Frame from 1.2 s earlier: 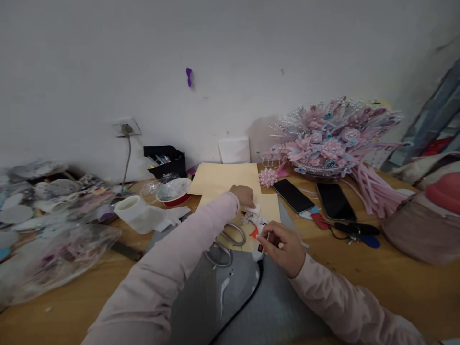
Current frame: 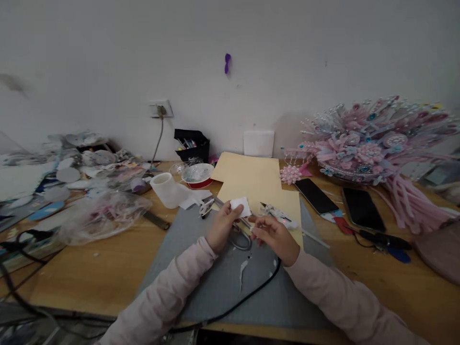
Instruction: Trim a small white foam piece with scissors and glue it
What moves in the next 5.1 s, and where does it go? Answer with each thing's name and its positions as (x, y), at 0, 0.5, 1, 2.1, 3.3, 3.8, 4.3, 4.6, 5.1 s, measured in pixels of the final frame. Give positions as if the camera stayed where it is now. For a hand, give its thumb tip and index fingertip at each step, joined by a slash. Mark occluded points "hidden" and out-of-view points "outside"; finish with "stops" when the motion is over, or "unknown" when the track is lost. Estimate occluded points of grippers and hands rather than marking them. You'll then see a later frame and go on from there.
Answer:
small white foam piece: (241, 206) (246, 213) (248, 215) (246, 220) (254, 231) (251, 228) (257, 234) (255, 232) (239, 216)
small thin trim strip: (252, 226) (253, 229) (250, 230) (258, 220) (263, 230) (263, 228) (266, 234) (265, 231) hidden
left hand: (245, 206)/(244, 206) (249, 212)/(249, 211) (249, 214)/(251, 212) (248, 220)/(246, 215) (252, 229)/(256, 225) (250, 225)/(254, 222) (257, 233)/(258, 231) (255, 230)/(256, 229) (240, 212)/(241, 210)
right hand: (252, 229)/(256, 230) (254, 230)/(255, 229) (256, 229)/(254, 227) (260, 227)/(262, 228) (262, 226)/(265, 229) (266, 222)/(270, 226) (263, 231)/(265, 232) (263, 226)/(264, 230) (272, 227)/(289, 246)

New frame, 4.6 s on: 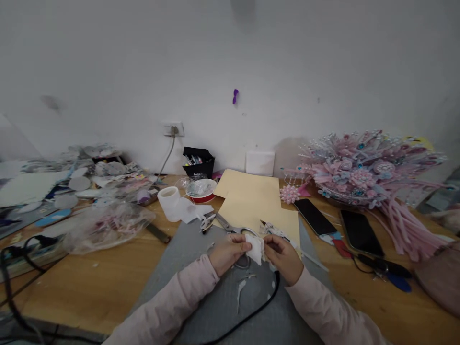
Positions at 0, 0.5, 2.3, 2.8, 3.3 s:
small white foam piece: (254, 247) (241, 230) (233, 225) stops
white hot glue gun: (277, 233) (278, 239) (267, 246) (268, 247) (270, 243)
left hand: (253, 246)/(255, 245) (240, 228)/(241, 226) (233, 222)/(234, 223) (233, 222)/(235, 224) (230, 220)/(233, 219)
right hand: (261, 243)/(262, 247) (271, 246)/(287, 266) (260, 261)/(262, 263) (262, 263)/(264, 264) (263, 258)/(264, 257)

